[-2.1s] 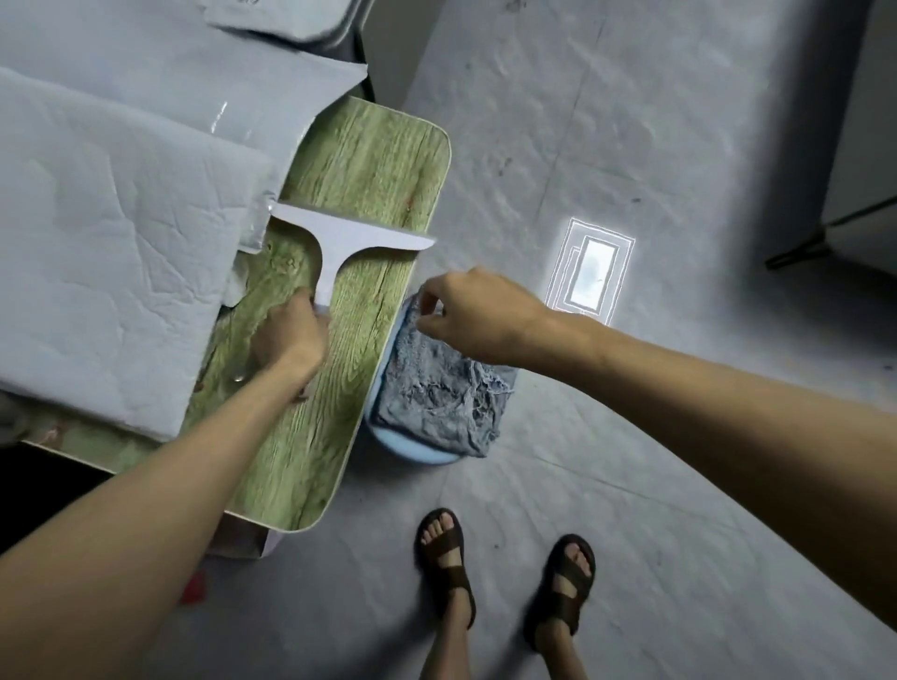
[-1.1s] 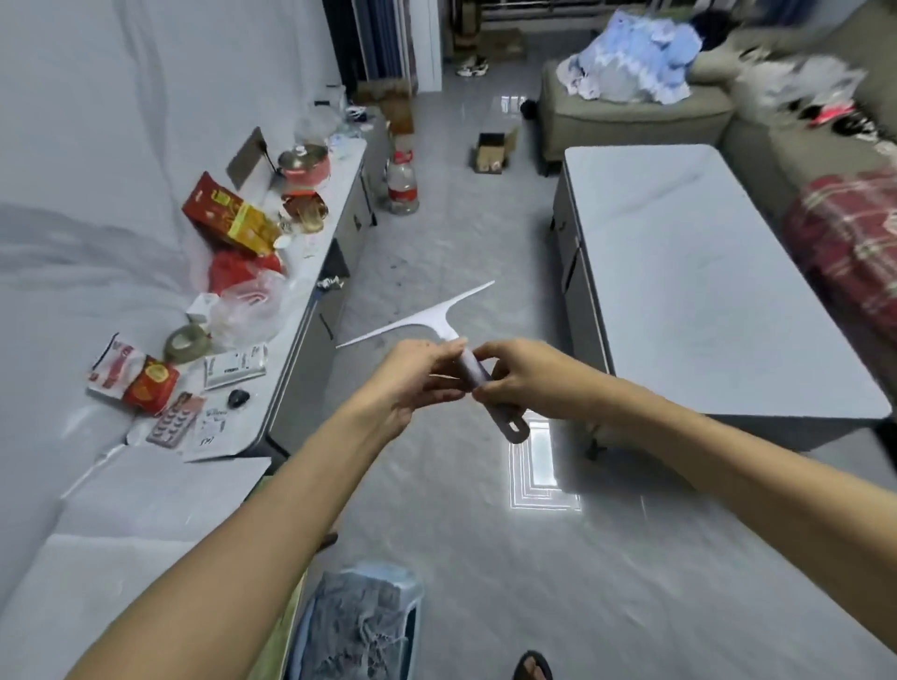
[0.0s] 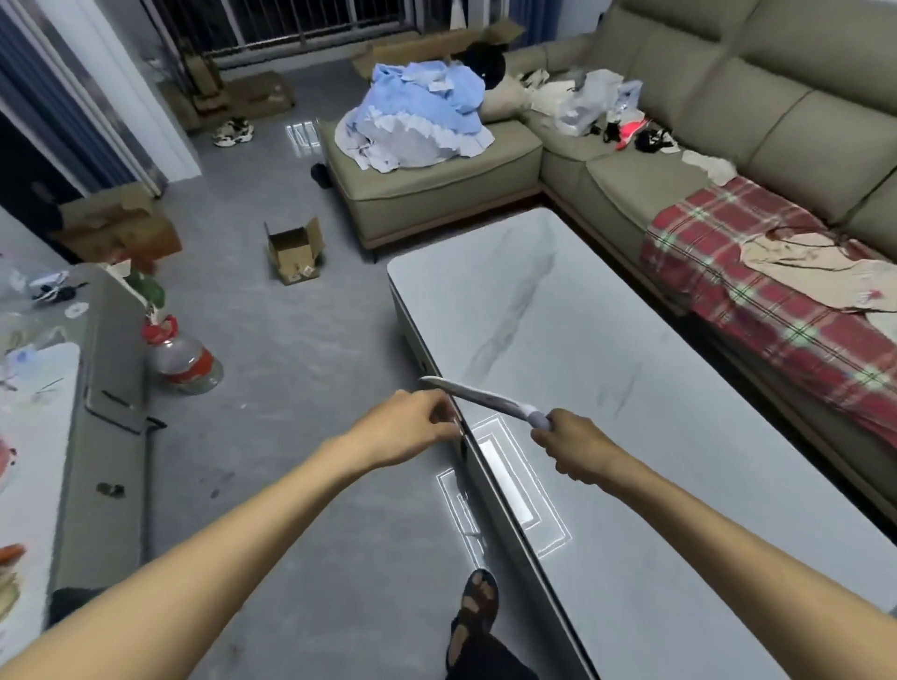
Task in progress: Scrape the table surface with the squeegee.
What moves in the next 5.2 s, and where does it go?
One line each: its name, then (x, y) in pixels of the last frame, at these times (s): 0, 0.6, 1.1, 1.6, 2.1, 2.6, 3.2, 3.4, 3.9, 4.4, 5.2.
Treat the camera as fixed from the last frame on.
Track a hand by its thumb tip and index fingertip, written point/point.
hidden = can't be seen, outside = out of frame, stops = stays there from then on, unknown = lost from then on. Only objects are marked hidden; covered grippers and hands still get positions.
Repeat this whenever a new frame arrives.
white plastic squeegee: (513, 408) (474, 222) (502, 201) (540, 193) (532, 202) (549, 195) (531, 206) (544, 193) (514, 218) (494, 197) (468, 213)
left hand: (459, 425)/(453, 422) (418, 216)/(429, 211) (454, 186)/(457, 188) (474, 231)/(473, 221) (472, 239)/(475, 229) (468, 239)/(475, 233) (466, 236)/(475, 232) (465, 236)/(476, 234) (462, 236)/(471, 235) (451, 220)/(454, 214) (439, 218)/(441, 223)
right hand: (537, 424)/(546, 440) (489, 230)/(491, 241) (503, 205)/(507, 214) (540, 203)/(544, 205) (530, 221)/(537, 215) (551, 212)/(550, 211) (529, 224)/(534, 224) (543, 204)/(547, 206) (511, 241)/(518, 233) (496, 209)/(502, 207) (477, 229)/(480, 222)

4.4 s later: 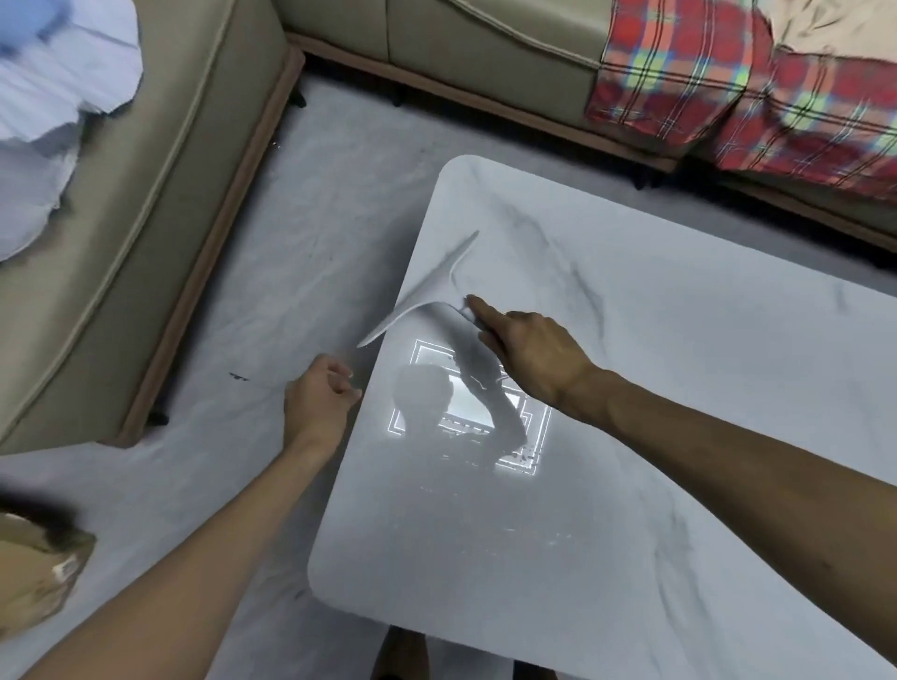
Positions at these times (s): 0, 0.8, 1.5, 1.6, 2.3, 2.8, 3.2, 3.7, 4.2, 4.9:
white plastic squeegee: (440, 290) (439, 410) (529, 473) (503, 475) (458, 471) (338, 605) (435, 595) (371, 638) (529, 609) (499, 648)
left hand: (351, 394)/(347, 378) (320, 415)/(336, 420) (348, 464)/(349, 434) (343, 464)/(341, 436) (315, 556)/(327, 544) (271, 604)/(281, 590) (314, 611)/(312, 565) (297, 597)/(297, 581) (402, 619)/(391, 557) (418, 624)/(412, 551)
right hand: (482, 327)/(471, 294) (507, 435)/(480, 397) (604, 506)/(573, 467) (581, 508)/(554, 468) (535, 488)/(512, 469) (406, 608)/(378, 577) (509, 607)/(475, 579) (439, 640)/(410, 608) (609, 639)/(572, 599) (577, 653)/(541, 627)

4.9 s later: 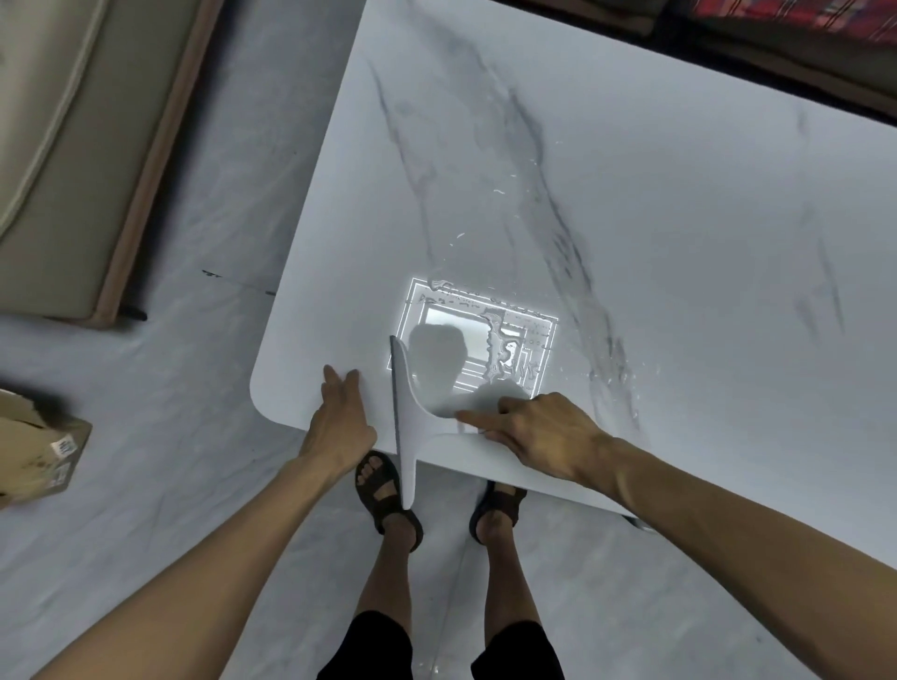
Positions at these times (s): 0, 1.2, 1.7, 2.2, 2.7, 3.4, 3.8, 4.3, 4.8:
white plastic squeegee: (418, 423) (306, 422) (542, 344) (515, 333) (410, 286) (479, 177) (544, 173) (604, 2) (654, 138)
left hand: (353, 426)/(349, 366) (270, 427)/(254, 398) (385, 396)/(378, 364) (390, 360)/(373, 333) (343, 313)/(337, 284) (407, 244)/(387, 213) (444, 229)/(425, 198) (495, 226)/(473, 199) (490, 231)/(475, 201)
right hand: (491, 426)/(460, 408) (360, 408)/(340, 394) (612, 353)/(587, 338) (564, 336)/(538, 323) (469, 278)/(443, 271) (537, 170)/(510, 165) (622, 167)/(595, 160) (638, 36)/(629, 16) (705, 177)/(688, 150)

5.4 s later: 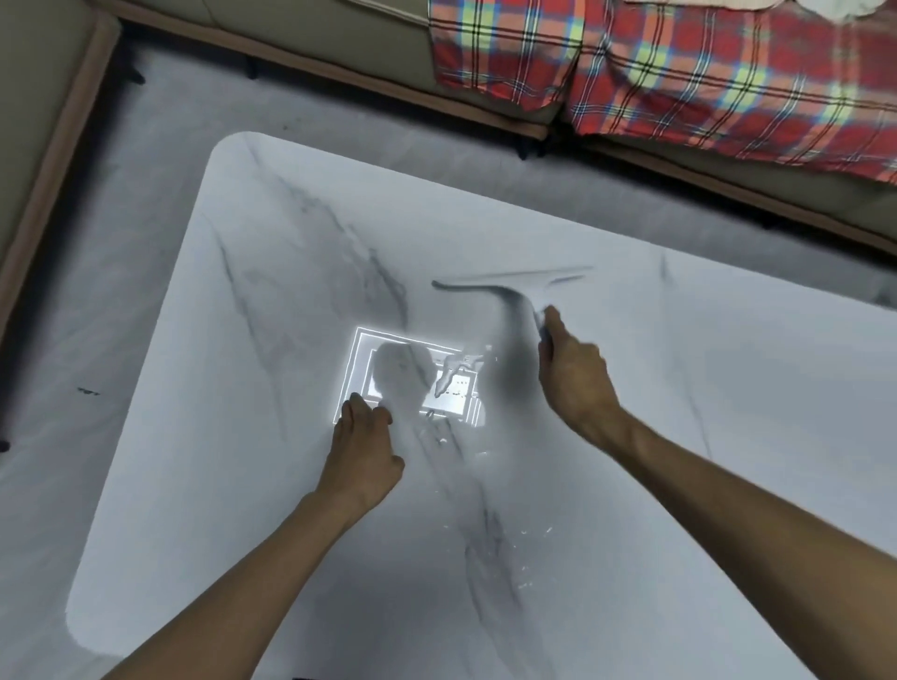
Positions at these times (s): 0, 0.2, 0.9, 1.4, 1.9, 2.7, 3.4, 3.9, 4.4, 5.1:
white plastic squeegee: (530, 287) (544, 353) (529, 282) (524, 405) (468, 484) (539, 512) (336, 612) (418, 596) (579, 587) (464, 677)
left hand: (387, 449)/(385, 417) (390, 455)/(389, 429) (383, 461)/(387, 444) (379, 541)/(374, 528) (330, 547)/(328, 547) (395, 578)/(390, 532) (256, 619)/(242, 574) (318, 619)/(313, 571) (386, 612)/(387, 566) outside/(369, 658)
right hand: (550, 349)/(549, 316) (570, 402)/(566, 379) (547, 325)/(545, 301) (579, 458)/(564, 427) (535, 530)/(528, 482) (612, 543)/(590, 511) (400, 609)/(375, 579) (489, 611)/(460, 583) (660, 639)/(627, 589) (536, 671)/(502, 647)

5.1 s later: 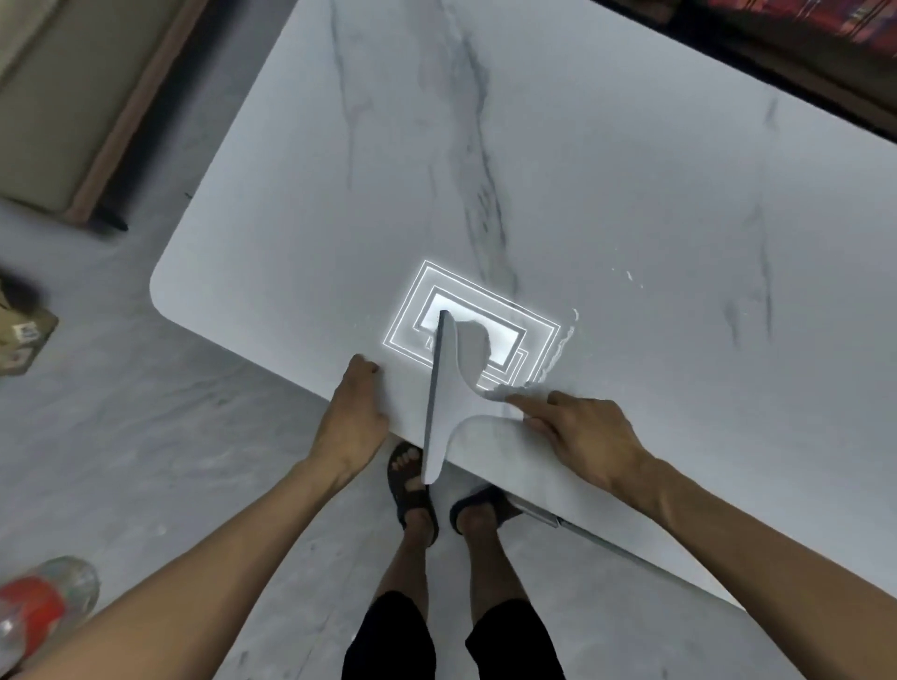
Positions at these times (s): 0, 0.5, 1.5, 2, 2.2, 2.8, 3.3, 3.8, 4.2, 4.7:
white plastic squeegee: (461, 401) (562, 433) (495, 407) (574, 447) (606, 460) (709, 499) (639, 506) (658, 513) (560, 415) (738, 341)
left hand: (371, 409)/(381, 371) (401, 408)/(410, 379) (373, 394)/(384, 388) (481, 479)/(488, 451) (498, 498)/(506, 477) (523, 513)/(522, 491) (525, 508)/(524, 484) (516, 482)/(527, 479) (489, 400)/(496, 389) (564, 301)/(559, 301)
right hand: (531, 413)/(503, 388) (633, 461)/(608, 433) (568, 436)/(549, 409) (645, 482)/(624, 451) (679, 487)/(653, 458) (814, 532)/(766, 492) (724, 513)/(689, 488) (736, 513)/(698, 491) (619, 396)/(599, 394) (833, 350)/(794, 333)

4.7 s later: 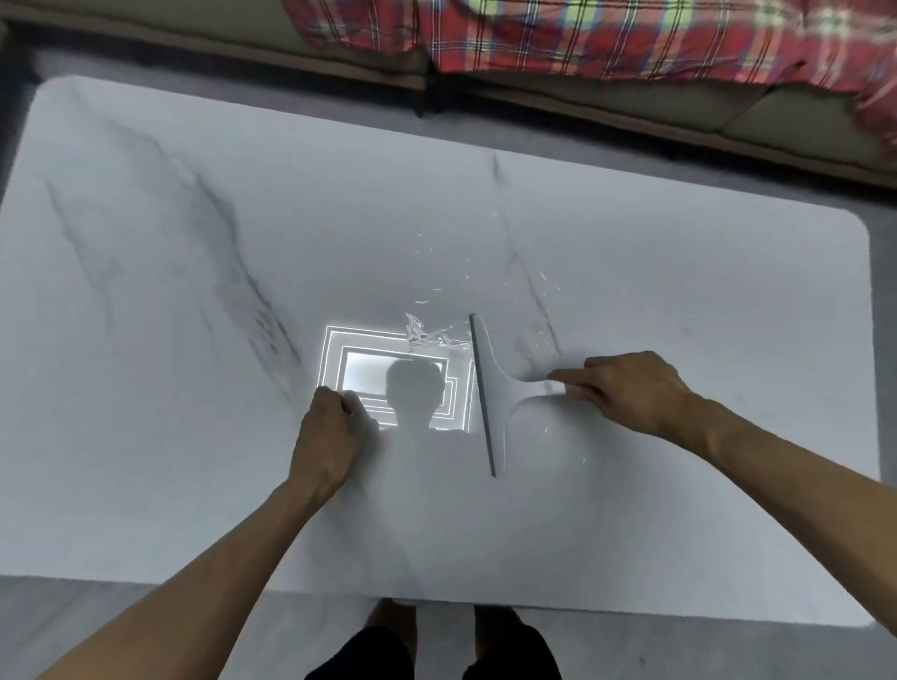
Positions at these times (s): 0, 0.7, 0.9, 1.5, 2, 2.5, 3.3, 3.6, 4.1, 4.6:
white plastic squeegee: (506, 391) (432, 157) (475, 201) (447, 122) (542, 255) (467, 140) (523, 330) (490, 178) (466, 325) (542, 323)
left hand: (344, 409)/(344, 407) (376, 402)/(377, 379) (379, 394)/(381, 374) (393, 375)/(378, 355) (396, 372)/(379, 351) (385, 390)/(382, 373) (365, 434)/(372, 417) (359, 442)/(362, 424) (365, 443)/(364, 432) (416, 440)/(417, 422)
right hand: (571, 380)/(547, 369) (459, 181)/(452, 162) (518, 231)/(504, 208) (477, 149)/(468, 135) (597, 309)/(579, 272) (485, 178)/(485, 153) (580, 364)/(557, 332) (511, 201)/(507, 191) (523, 370)/(502, 336) (605, 349)/(587, 316)

